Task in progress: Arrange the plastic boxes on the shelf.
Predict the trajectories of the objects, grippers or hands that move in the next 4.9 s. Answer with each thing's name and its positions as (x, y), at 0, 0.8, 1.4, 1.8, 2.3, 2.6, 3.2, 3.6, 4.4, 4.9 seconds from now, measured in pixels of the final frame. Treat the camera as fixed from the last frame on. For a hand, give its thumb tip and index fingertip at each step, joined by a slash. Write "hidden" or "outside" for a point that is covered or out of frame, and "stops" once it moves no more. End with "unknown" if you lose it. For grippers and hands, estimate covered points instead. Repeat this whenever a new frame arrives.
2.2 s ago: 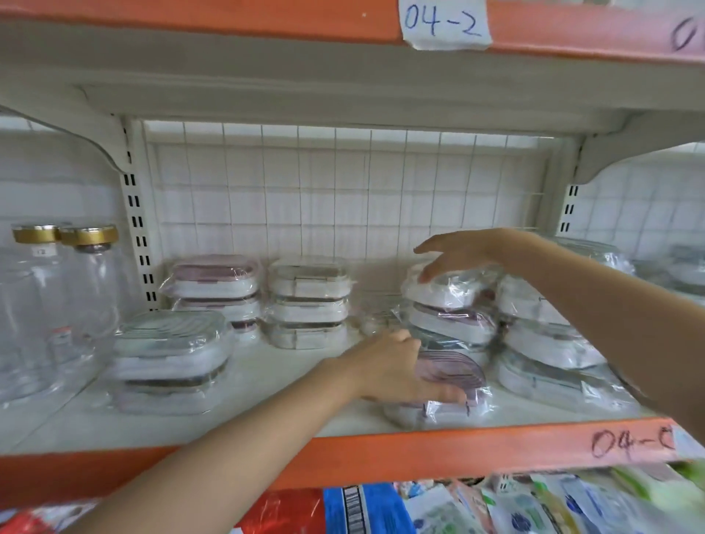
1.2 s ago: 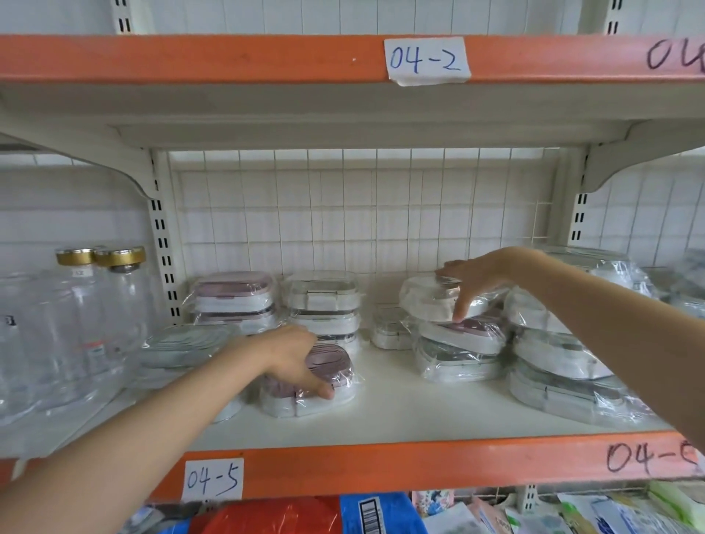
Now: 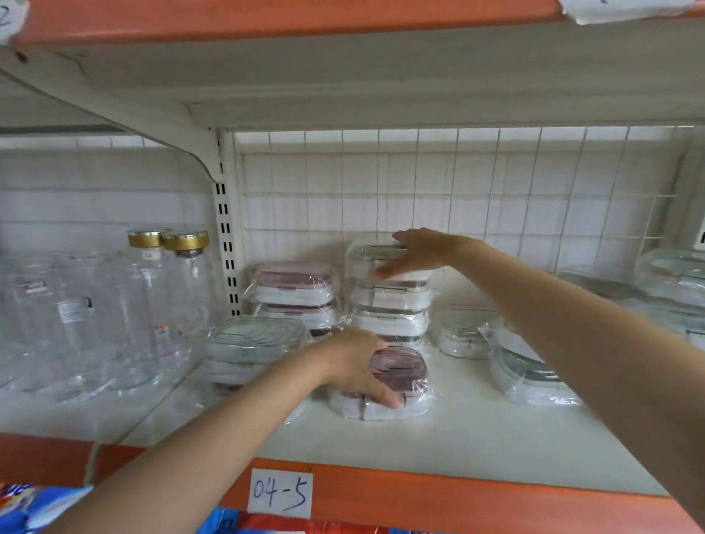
purple-lidded plastic box: (383, 383) (403, 388) (404, 403) stops
purple-lidded plastic box: (545, 344) (535, 339) (394, 355) (395, 360) (399, 364) (400, 365) (402, 368) (398, 359) stops
green-lidded plastic box: (534, 377) (534, 377) (534, 377) (534, 377) (534, 377) (534, 377) (534, 377) (534, 377) (487, 304) (311, 300)
green-lidded plastic box: (465, 333) (465, 333) (465, 333) (465, 333) (463, 333) (462, 332) (462, 334) (514, 276) (512, 230) (380, 232)
left hand: (400, 404)/(382, 361) (423, 400)/(396, 360) (390, 367)/(361, 296) (420, 358)/(407, 313) (463, 361)/(452, 318) (460, 360)/(444, 330) (461, 364)/(439, 341) (532, 376)/(484, 360) (512, 310)/(466, 283) (315, 307)/(292, 280)
right hand: (370, 279)/(393, 255) (521, 365)/(533, 327) (393, 377)/(390, 335) (474, 339)/(466, 304) (474, 346)/(476, 304) (472, 345)/(464, 298) (459, 355)/(469, 314) (497, 303)/(515, 250) (490, 249)/(531, 227) (364, 257)/(399, 232)

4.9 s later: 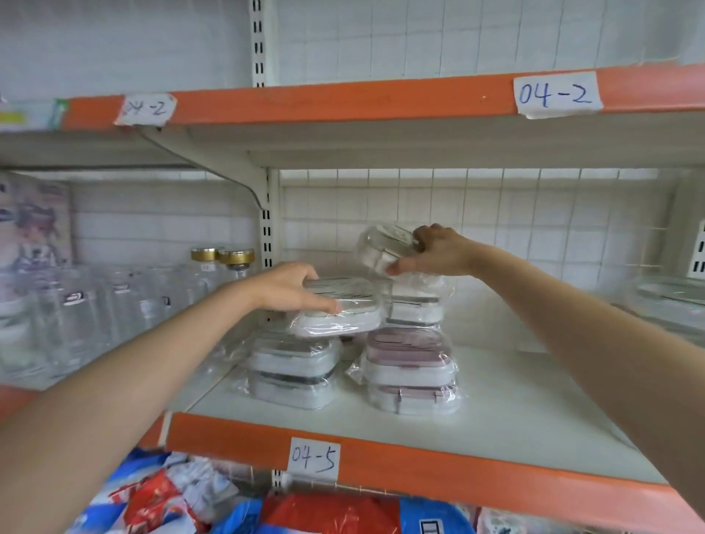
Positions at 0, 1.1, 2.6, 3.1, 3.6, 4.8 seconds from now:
green-lidded plastic box: (337, 308) (289, 325) (295, 326) stops
green-lidded plastic box: (397, 253) (291, 289) (299, 292) stops
green-lidded plastic box: (666, 299) (666, 299) (666, 299) (704, 307) outside (550, 323)
green-lidded plastic box: (677, 349) (677, 349) (677, 349) (677, 349) (692, 353) (500, 369)
left hand: (342, 311)/(323, 290) (278, 320)/(263, 309) (553, 350)/(507, 337) (634, 358)/(583, 339) (699, 357)/(652, 323) (510, 372)/(486, 343)
right hand: (383, 272)/(412, 254) (274, 301)/(305, 276) (614, 312)/(613, 282) (691, 304)/outside (675, 317)/outside (538, 340)/(568, 309)

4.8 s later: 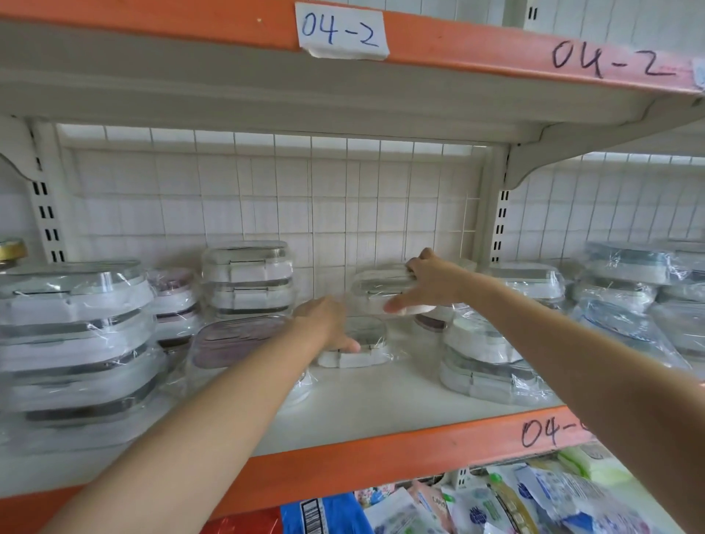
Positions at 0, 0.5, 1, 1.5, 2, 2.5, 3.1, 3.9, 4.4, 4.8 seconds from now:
green-lidded plastic box: (394, 291) (352, 319) stops
green-lidded plastic box: (485, 338) (485, 338) (485, 338) (485, 338) (485, 338) (506, 334) (510, 332) (514, 294) (397, 271) (347, 280)
green-lidded plastic box: (492, 378) (492, 378) (492, 378) (492, 378) (492, 378) (492, 378) (492, 378) (488, 372) (379, 338) (360, 319)
left hand: (362, 344)/(342, 318) (315, 317)/(304, 316) (322, 329)/(307, 329) (371, 350)/(368, 332) (438, 353)/(403, 357) (497, 342)/(463, 341) (499, 354)/(465, 340) (498, 384)/(463, 328) (384, 348)/(351, 304) (362, 316)/(333, 277)
right hand: (382, 309)/(409, 276) (357, 340)/(356, 289) (352, 331)/(356, 291) (403, 336)/(406, 289) (520, 307)/(500, 293) (517, 350)/(466, 299) (517, 359)/(467, 306) (501, 318)/(500, 280) (385, 290)/(390, 254) (357, 280)/(348, 266)

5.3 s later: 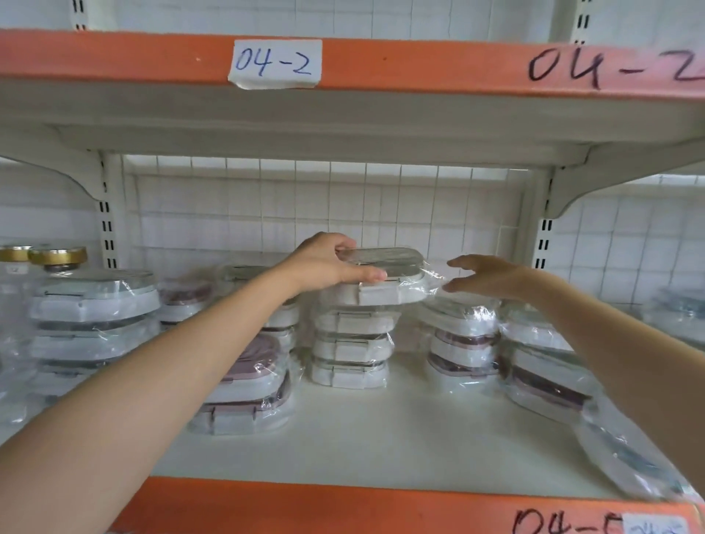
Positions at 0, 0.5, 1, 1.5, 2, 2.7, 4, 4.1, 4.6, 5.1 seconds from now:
green-lidded plastic box: (374, 279) (366, 288) (365, 287) (370, 290) (362, 286) stops
green-lidded plastic box: (459, 314) (459, 311) (457, 304) (460, 360) (385, 421) (392, 432) stops
purple-lidded plastic box: (463, 347) (463, 347) (463, 347) (463, 347) (463, 347) (468, 343) (396, 336) (377, 339) (253, 322) (236, 328)
green-lidded plastic box: (534, 328) (534, 328) (534, 328) (534, 328) (534, 328) (558, 331) (509, 316) (486, 320) (423, 341) (388, 379)
left hand: (392, 279)/(360, 247) (379, 285)/(351, 273) (377, 282)/(371, 255) (399, 302)/(398, 276) (376, 347)/(376, 330) (476, 339)/(450, 344) (418, 343)/(399, 317) (386, 346)/(360, 326) (250, 329)/(234, 312) (219, 333)/(221, 303)
right hand: (441, 286)/(444, 261) (441, 304)/(467, 287) (433, 299)/(462, 291) (444, 359)/(457, 335) (394, 433)/(387, 367) (547, 327)/(546, 288) (488, 323)/(520, 309) (465, 326)/(496, 309) (401, 346)/(434, 323) (377, 396)/(395, 348)

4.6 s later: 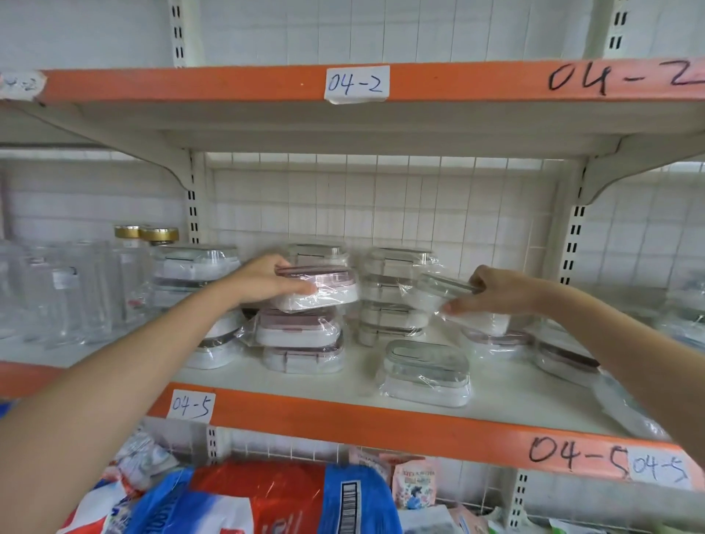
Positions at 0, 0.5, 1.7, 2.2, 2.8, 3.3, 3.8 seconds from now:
purple-lidded plastic box: (315, 287) (301, 293) (296, 297) stops
purple-lidded plastic box: (493, 342) (493, 342) (493, 342) (500, 335) (493, 310) (481, 289) (382, 272)
green-lidded plastic box: (457, 304) (427, 331) (426, 347) stops
green-lidded plastic box: (562, 336) (562, 336) (562, 336) (571, 333) (570, 306) (556, 283) (474, 273)
left hand: (317, 290)/(301, 279) (289, 294)/(289, 273) (504, 334)/(480, 324) (513, 348)/(486, 327) (528, 317)/(481, 296) (509, 294)/(466, 279) (392, 280)/(369, 262)
right hand: (438, 307)/(467, 293) (418, 345)/(432, 312) (560, 325)/(566, 307) (575, 347)/(599, 336) (559, 306)/(582, 308) (544, 275)/(565, 293) (462, 274)/(473, 274)

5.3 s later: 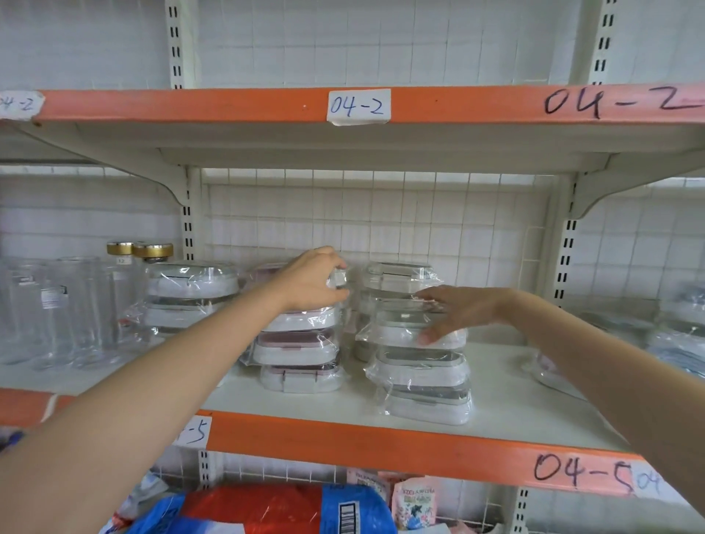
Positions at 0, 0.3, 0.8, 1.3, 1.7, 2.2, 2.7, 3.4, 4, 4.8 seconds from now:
blue-lidded plastic box: (680, 392) (680, 392) (680, 392) (697, 388) (622, 349) (488, 343) (488, 353) (492, 352) (506, 356) (506, 356)
blue-lidded plastic box: outside outside outside outside outside outside outside outside (567, 320) (514, 328)
left hand: (349, 289)/(348, 260) (419, 301)/(414, 278) (542, 320)/(519, 311) outside/(666, 384) (661, 356)/(616, 340) (514, 356)/(490, 327) (491, 357)/(480, 345) (522, 353)/(517, 356) (506, 331)/(504, 335) (503, 329)/(491, 336)
right hand: (415, 339)/(413, 293) (460, 335)/(457, 297) (601, 338)/(590, 320) outside outside/(699, 296) (700, 288)/(700, 268) (695, 304)/outside (676, 295)/outside (542, 326)/(547, 298) (534, 340)/(529, 322)

